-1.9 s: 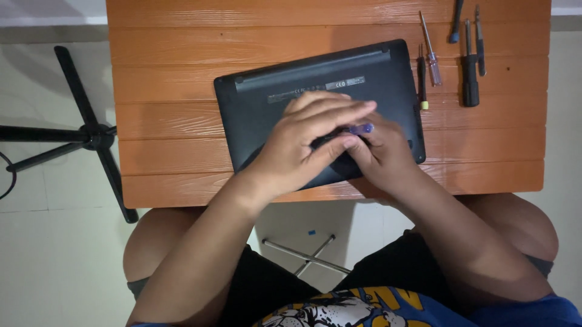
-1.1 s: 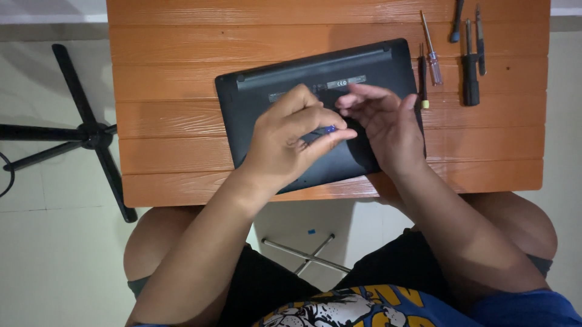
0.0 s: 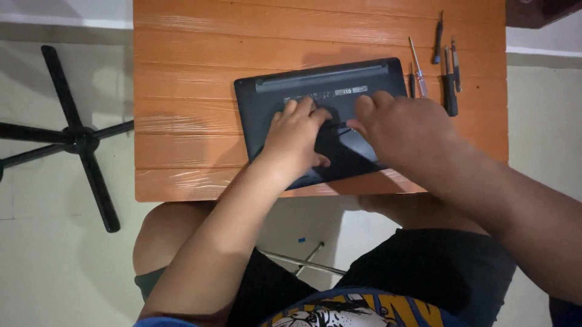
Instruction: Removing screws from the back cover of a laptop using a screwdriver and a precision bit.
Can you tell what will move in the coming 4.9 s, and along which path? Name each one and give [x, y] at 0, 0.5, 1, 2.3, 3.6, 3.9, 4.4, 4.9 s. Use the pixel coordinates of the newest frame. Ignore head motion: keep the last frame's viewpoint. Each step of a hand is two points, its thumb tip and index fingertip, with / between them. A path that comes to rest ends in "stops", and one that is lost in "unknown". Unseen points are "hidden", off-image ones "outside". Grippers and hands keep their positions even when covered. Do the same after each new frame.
clear purple-handled screwdriver: [349, 127] [357, 128] [352, 130] [378, 125] hidden [510, 71] [443, 65] [427, 67]
left hand: [326, 165]/[329, 118] [331, 162]/[324, 110] [342, 156]/[327, 98] [341, 156]/[337, 117] [339, 141]/[333, 142] [334, 140]/[336, 141] [336, 144]/[333, 142] [337, 143]/[335, 141]
right hand: [351, 127]/[376, 115] [383, 129]/[386, 135] [370, 126]/[375, 133] [385, 128]/[392, 129] [409, 117]/[403, 112] [506, 85]/[513, 70] [440, 78]/[450, 63] [429, 85]/[432, 79]

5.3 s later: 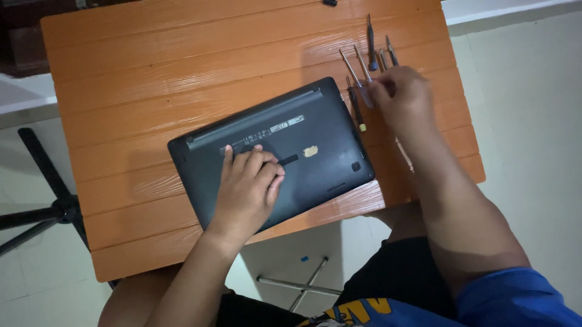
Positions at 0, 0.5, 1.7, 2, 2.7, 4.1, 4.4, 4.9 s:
black precision screwdriver with yellow cap: [356, 106] [356, 106] [356, 106] [356, 106] [351, 101] [316, 149] [315, 147] [317, 142]
screwdriver with thick black handle: [382, 60] [392, 88] [385, 69] stops
left hand: [282, 177]/[279, 176] [276, 177]/[279, 179] [280, 178]/[277, 177] [282, 177]/[278, 176] [276, 183]/[264, 157] [289, 173]/[290, 166] stops
right hand: [372, 85]/[377, 83] [395, 108]/[415, 118] [365, 102]/[369, 97] [365, 102]/[370, 97] [362, 113]/[371, 112] [323, 142]/[313, 142] [325, 138]/[315, 139] [326, 136]/[317, 136]

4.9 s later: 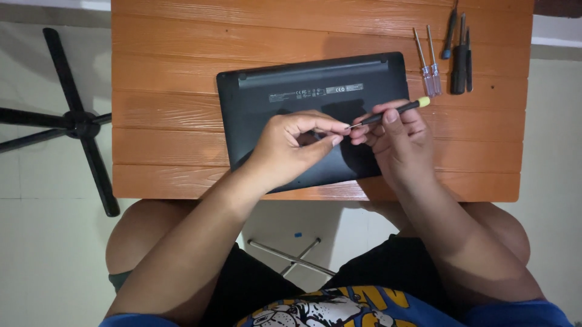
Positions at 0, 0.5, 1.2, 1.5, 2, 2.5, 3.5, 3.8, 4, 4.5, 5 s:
black precision screwdriver with yellow cap: [389, 113] [362, 113] [358, 114] [353, 117] [345, 129] [340, 129] [332, 134] stops
left hand: [339, 140]/[347, 127] [306, 119]/[308, 109] [326, 161]/[304, 82] [324, 160]/[303, 83] [322, 161]/[304, 83] [346, 131]/[357, 118] [350, 137]/[358, 130] [343, 132]/[356, 116] [348, 136]/[350, 122] [339, 140]/[343, 137] [338, 136]/[334, 140]
right hand: [389, 112]/[375, 111] [356, 119]/[357, 92] [352, 119]/[349, 108] [347, 124]/[343, 112] [341, 134]/[328, 125] [330, 140]/[334, 125] [333, 137]/[328, 133] [334, 132]/[334, 134] [358, 129]/[358, 104] [340, 133]/[337, 132] [339, 132]/[341, 130]

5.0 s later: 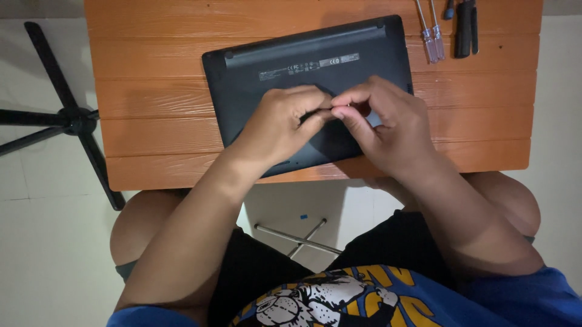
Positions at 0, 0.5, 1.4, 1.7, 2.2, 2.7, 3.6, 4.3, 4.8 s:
left hand: [335, 113]/[331, 118] [333, 115]/[335, 118] [335, 116]/[325, 124] [335, 116]/[316, 114] [332, 116]/[337, 111] [336, 118]/[343, 92] [333, 117]/[335, 112] [338, 116]/[326, 114] [335, 115]/[334, 110]
right hand: [335, 108]/[337, 105] [331, 112]/[333, 105] [329, 114]/[333, 105] [326, 118]/[330, 110] [328, 115]/[332, 107] [329, 112]/[336, 106] [327, 111]/[329, 103] [330, 109]/[330, 101] [326, 111]/[330, 101]

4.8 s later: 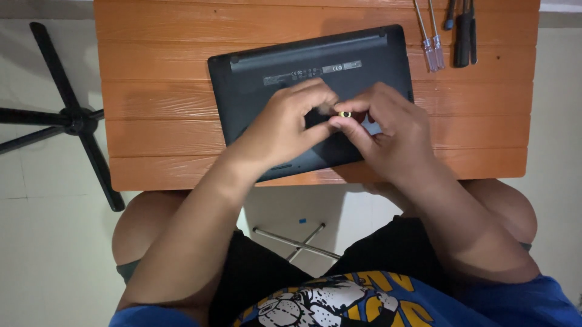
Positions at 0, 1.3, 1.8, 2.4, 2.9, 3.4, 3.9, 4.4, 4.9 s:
black precision screwdriver with yellow cap: [340, 115] [339, 114] [341, 108] [390, 63] [389, 63] [383, 67] [376, 71] [491, 44] [469, 95]
left hand: [338, 120]/[336, 115] [340, 121]/[338, 117] [319, 148]/[294, 75] [316, 152]/[324, 120] [319, 122]/[317, 124] [323, 124]/[318, 123] [323, 122]/[316, 122] [317, 123]/[316, 122] [323, 131]/[318, 110]
right hand: [328, 116]/[333, 107] [321, 121]/[330, 114] [319, 119]/[324, 120] [376, 81]/[376, 52] [373, 81]/[372, 58] [363, 86]/[364, 61] [356, 92]/[354, 66] [461, 73]/[477, 90] [458, 119]/[470, 124]

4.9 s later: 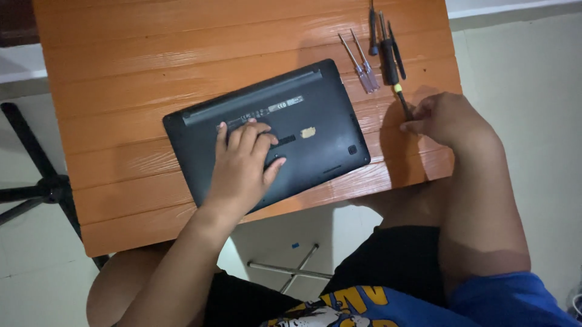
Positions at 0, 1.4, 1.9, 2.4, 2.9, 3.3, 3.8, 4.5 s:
black precision screwdriver with yellow cap: [405, 107] [367, 129] stops
screwdriver with thick black handle: [388, 55] [447, 63] [488, 38] [361, 69] [381, 51] [412, 51] [420, 70] [395, 59]
black precision screwdriver with blue cap: [373, 27] [373, 27] [373, 27] [333, 56] [368, 34] [375, 33] stops
slim metal tweezers: [397, 52] [397, 52] [397, 52] [397, 52] [397, 52] [397, 52] [396, 57] [385, 35]
left hand: [282, 161]/[273, 144] [291, 179]/[254, 110] stops
right hand: [404, 128]/[416, 131] [434, 44]/[425, 53] [503, 29]/[490, 26] [352, 73]/[350, 56] [372, 49]/[382, 59] [405, 46]/[407, 67] [407, 73]/[407, 72] [393, 56]/[385, 42]

